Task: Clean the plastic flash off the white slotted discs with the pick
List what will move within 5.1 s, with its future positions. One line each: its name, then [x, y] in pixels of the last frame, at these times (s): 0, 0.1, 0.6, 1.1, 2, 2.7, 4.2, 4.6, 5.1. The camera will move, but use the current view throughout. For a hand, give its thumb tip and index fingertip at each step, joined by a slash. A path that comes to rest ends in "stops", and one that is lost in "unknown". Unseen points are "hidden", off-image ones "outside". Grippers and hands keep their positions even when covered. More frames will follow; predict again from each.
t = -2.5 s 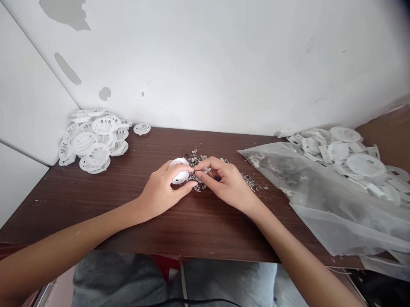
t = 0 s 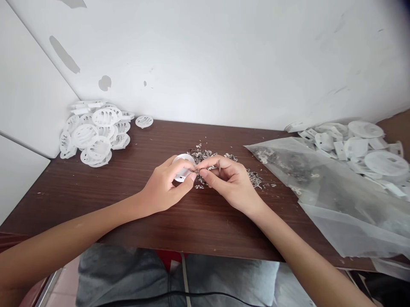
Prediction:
white slotted plastic disc: [184, 167] [184, 167] [185, 168] [183, 167] [182, 163] [184, 166] [184, 165] [184, 165] [178, 158]
left hand: [192, 175]/[195, 174] [192, 174]/[195, 173] [192, 175]/[193, 177] [190, 171]/[191, 177] [192, 174]/[194, 169] [194, 173]/[195, 175] [196, 173]/[198, 170] [196, 169]/[195, 170] [193, 174]/[193, 162]

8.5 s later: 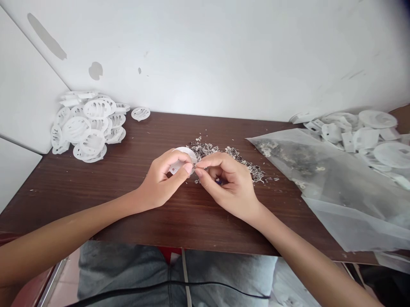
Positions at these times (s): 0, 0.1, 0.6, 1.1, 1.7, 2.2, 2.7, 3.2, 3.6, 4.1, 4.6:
white slotted plastic disc: [183, 160] [184, 161] [184, 161] [183, 159] [183, 159] [183, 159] [183, 161] [183, 161] [182, 158] [176, 153] [178, 150]
blue-handled metal pick: [219, 181] [220, 181] [220, 182] [222, 179] [224, 180] [225, 181] [225, 179] [225, 182] [227, 180] [242, 160] [228, 178]
left hand: [192, 166]/[192, 170] [193, 166]/[192, 172] [193, 165]/[192, 174] [193, 166]/[193, 168] [194, 166]/[193, 169] [193, 169]/[194, 169] [192, 169]/[194, 171] [193, 169]/[193, 171] [193, 166]/[195, 165] [185, 161]/[187, 157] [182, 155]/[182, 130]
right hand: [200, 171]/[199, 170] [200, 171]/[197, 171] [200, 170]/[194, 169] [201, 168]/[195, 166] [200, 170]/[197, 168] [201, 170]/[197, 169] [201, 170]/[199, 170] [203, 173]/[198, 170] [203, 168]/[201, 167] [208, 152]/[212, 151] [215, 141]/[216, 140]

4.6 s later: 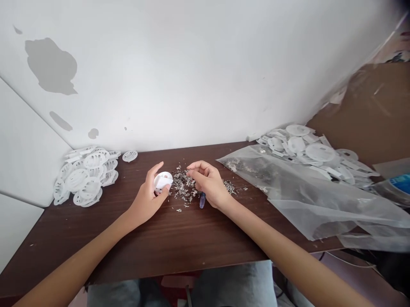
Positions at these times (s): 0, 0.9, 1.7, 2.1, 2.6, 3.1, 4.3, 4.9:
white slotted plastic disc: [163, 182] [168, 192] [173, 195] [172, 195] [172, 199] [173, 199] [158, 180] [158, 179]
blue-handled metal pick: [202, 198] [186, 202] [190, 209] [193, 207] [193, 210] [190, 212] [181, 214] [185, 185]
left hand: [167, 185]/[164, 166] [164, 194]/[163, 190] [167, 197]/[166, 192] [166, 196]/[165, 192] [173, 200]/[171, 195] [171, 200]/[172, 201] [164, 182]/[162, 178] [162, 180]/[161, 177]
right hand: [186, 171]/[189, 170] [162, 181]/[165, 180] [165, 190]/[168, 187] [169, 182]/[169, 185] [170, 189]/[169, 188] [171, 186]/[170, 184] [172, 194]/[184, 208] [189, 174]/[180, 186]

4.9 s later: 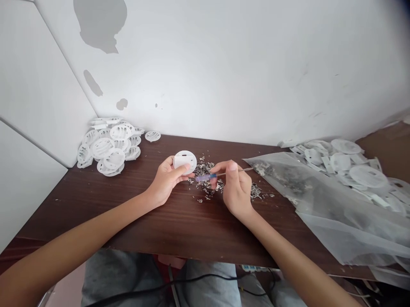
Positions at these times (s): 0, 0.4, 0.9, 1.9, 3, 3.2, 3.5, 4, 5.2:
white slotted plastic disc: [185, 162] [186, 163] [185, 166] [187, 167] [176, 154] [174, 147] [180, 151] [176, 147] [158, 134]
blue-handled metal pick: [220, 174] [219, 169] [220, 174] [210, 181] [222, 172] [225, 172] [225, 171] [219, 173] [261, 134]
left hand: [192, 165]/[187, 161] [192, 165]/[188, 160] [194, 167]/[186, 165] [195, 168]/[186, 169] [187, 157]/[178, 151] [182, 152]/[174, 143] [170, 156]/[181, 151] [164, 152]/[178, 146] [154, 140]/[157, 140]
right hand: [231, 164]/[211, 174] [209, 166]/[212, 168] [202, 173]/[197, 170] [196, 178]/[189, 173] [212, 169]/[206, 183] [214, 169]/[207, 182] [216, 168]/[208, 181] [210, 170]/[202, 182] [258, 138]/[245, 138]

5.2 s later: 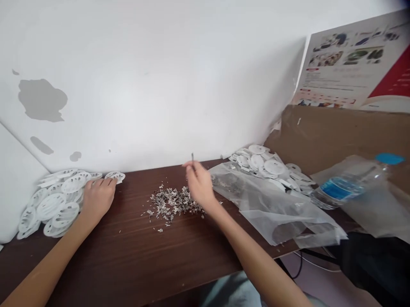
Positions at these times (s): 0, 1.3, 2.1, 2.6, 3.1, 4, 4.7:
blue-handled metal pick: [193, 162] [233, 157] [166, 219] [175, 204] [165, 217] [170, 207] [170, 205]
white slotted plastic disc: hidden hidden [149, 200] [133, 201] [133, 203] [148, 216] [149, 221]
left hand: [114, 184]/[119, 183] [129, 192]/[130, 183] [142, 199]/[146, 191] [135, 191]/[136, 190] [136, 192]/[140, 192] [147, 203]/[154, 205] [153, 204]/[157, 210]
right hand: [191, 166]/[184, 167] [230, 158]/[230, 155] [163, 204]/[152, 198] [170, 198]/[164, 198] [166, 214]/[159, 212] [159, 208]/[156, 213] [157, 207]/[160, 212]

